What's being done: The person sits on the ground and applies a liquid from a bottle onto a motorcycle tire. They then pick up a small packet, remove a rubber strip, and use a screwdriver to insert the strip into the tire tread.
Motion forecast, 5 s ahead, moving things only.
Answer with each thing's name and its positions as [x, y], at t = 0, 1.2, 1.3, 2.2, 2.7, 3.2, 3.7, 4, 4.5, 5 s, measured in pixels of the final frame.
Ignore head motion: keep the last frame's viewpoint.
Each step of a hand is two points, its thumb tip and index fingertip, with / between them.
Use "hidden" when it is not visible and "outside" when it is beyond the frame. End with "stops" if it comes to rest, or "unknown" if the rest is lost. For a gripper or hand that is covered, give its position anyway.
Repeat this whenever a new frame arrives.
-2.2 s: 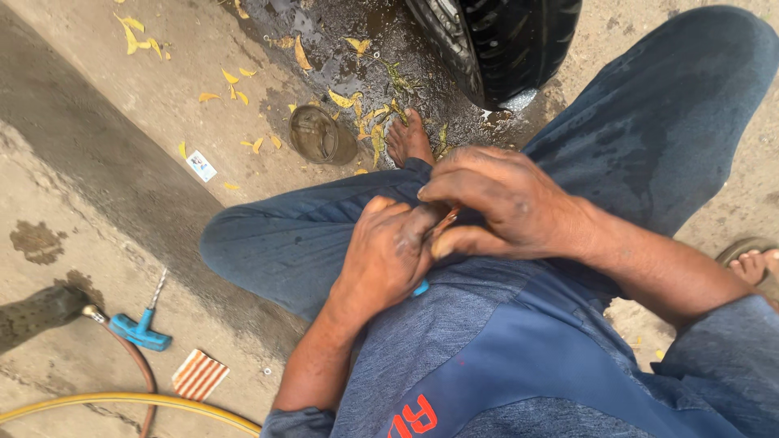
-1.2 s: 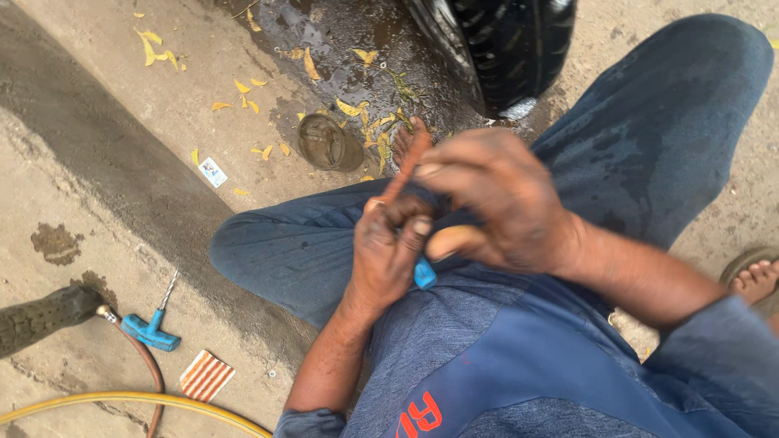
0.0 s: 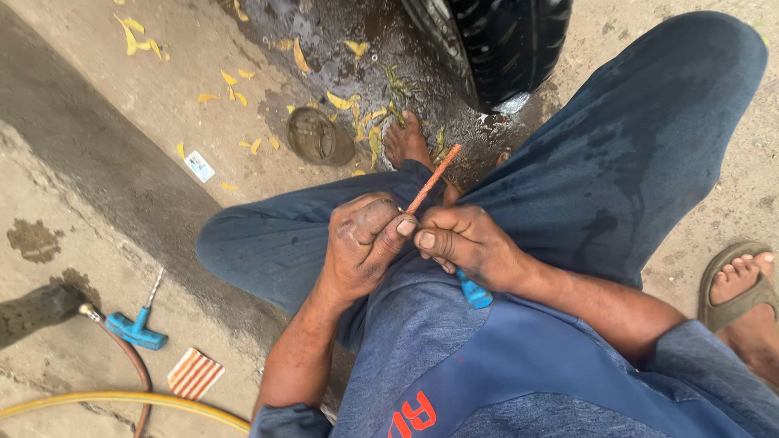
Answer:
blue-handled plug insertion tool: [466, 280] [472, 281] [474, 282] [466, 279] [468, 267] [486, 266] [471, 269] stops
orange rubber plug strip: [433, 180] [442, 193] [444, 195] [427, 193] [431, 188] [432, 186] [438, 169] [441, 173] [436, 181] [434, 191]
left hand: [414, 219]/[402, 221] [403, 239]/[408, 246] [403, 241]/[414, 247] [399, 238]/[403, 247] [399, 240]/[407, 246] [428, 233]/[434, 206] [400, 207]/[418, 210] [390, 210]/[407, 215] [381, 215]/[396, 222] [350, 217]/[380, 216]
right hand: [420, 235]/[428, 254] [431, 248]/[438, 261] [433, 247]/[438, 258] [418, 245]/[424, 267] [435, 221]/[446, 250] [447, 221]/[458, 258] [439, 205]/[449, 243] [440, 207]/[448, 246] [445, 209]/[451, 248] [441, 215]/[447, 249]

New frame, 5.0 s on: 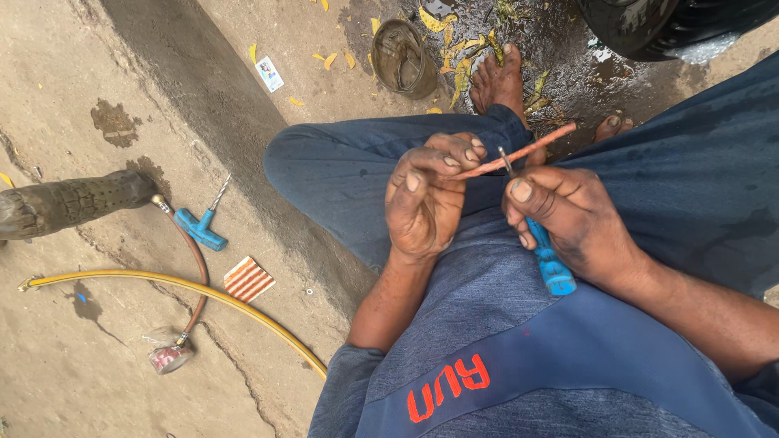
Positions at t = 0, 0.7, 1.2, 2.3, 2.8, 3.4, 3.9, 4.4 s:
blue-handled plug insertion tool: [544, 248] [545, 246] [554, 261] [566, 228] [574, 222] [726, 198] [717, 202] [731, 205]
orange rubber plug strip: [516, 155] [528, 141] [520, 171] [486, 167] [517, 154] outside outside outside
black motorcycle tire: [669, 26] [669, 26] [669, 26] [669, 26] [669, 26] outside outside outside
left hand: [414, 173]/[447, 177] [491, 175]/[487, 164] [466, 166]/[500, 136] [477, 176]/[507, 135] [506, 170]/[522, 143] outside outside [643, 32]/outside
right hand: [518, 183]/[516, 222] [527, 178]/[521, 216] [519, 226]/[497, 230] [664, 216]/[540, 192] [665, 258]/[562, 186] [644, 195]/[702, 171] [639, 202]/[694, 182] [648, 202]/[713, 173]

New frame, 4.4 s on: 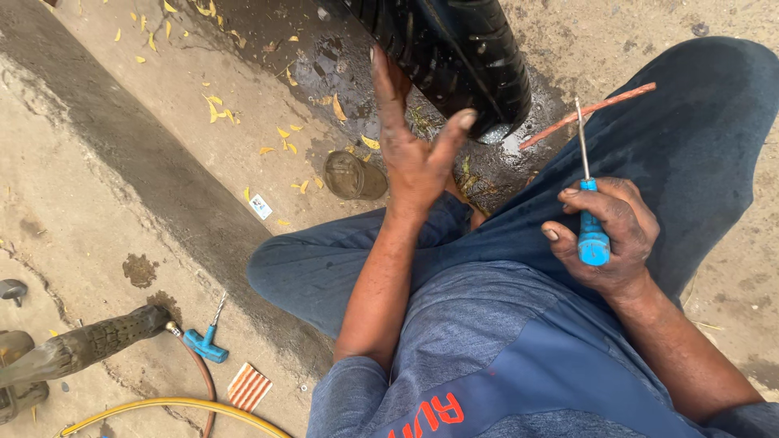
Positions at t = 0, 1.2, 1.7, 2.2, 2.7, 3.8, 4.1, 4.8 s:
blue-handled plug insertion tool: [590, 214] [606, 198] [590, 202] [585, 196] [601, 193] [522, 173] [497, 171] [482, 181]
orange rubber plug strip: [585, 111] [559, 96] [534, 103] [523, 100] [528, 98] [471, 75] [459, 82] hidden
black motorcycle tire: [456, 61] [427, 60] [417, 66] [422, 58] [418, 58] [405, 42] [396, 48] hidden
left hand: [477, 117]/[374, 64] [484, 132]/[382, 64] [482, 173]/[386, 64] [541, 166]/[398, 86] [537, 164]/[396, 83] [337, 33]/outside [354, 52]/[397, 13] [436, 93]/[468, 52]
right hand: [537, 226]/[569, 194] [570, 215]/[595, 151] [553, 216]/[573, 156] [547, 211]/[566, 151] [567, 205]/[585, 147] [489, 175]/[510, 124] [475, 177]/[487, 121] [475, 179]/[476, 135]

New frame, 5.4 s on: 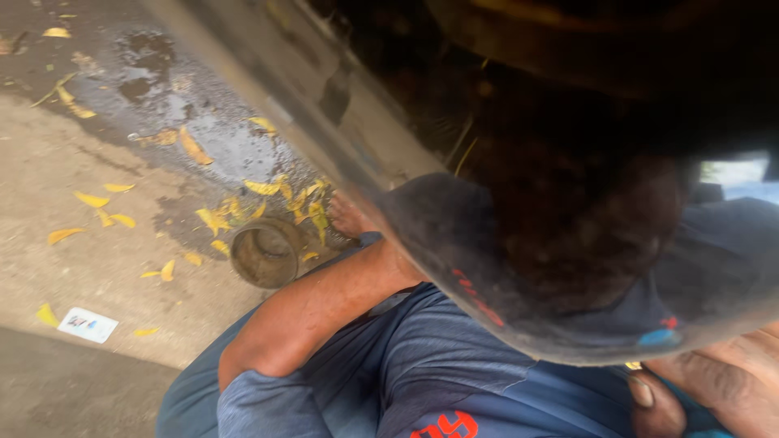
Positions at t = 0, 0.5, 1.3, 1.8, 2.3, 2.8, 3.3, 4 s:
blue-handled plug insertion tool: [696, 416] [688, 411] [660, 391] [666, 400] [666, 403] [661, 396] [659, 399] [637, 269]
black motorcycle tire: hidden hidden [486, 273] [488, 275] [489, 272] hidden hidden [556, 173]
left hand: [489, 242]/[486, 164] [491, 230]/[475, 148] [448, 247]/[499, 157] [448, 249]/[490, 161] [483, 236]/[497, 142] [489, 191]/[491, 148] [470, 170]/[488, 153] [575, 255]/[499, 177]
right hand: [605, 357]/[609, 335] [614, 341]/[620, 322] [612, 342]/[614, 329] [600, 338]/[600, 327] [593, 334]/[602, 329] [588, 342]/[594, 334] [589, 338]/[597, 332] [585, 256]/[602, 249]

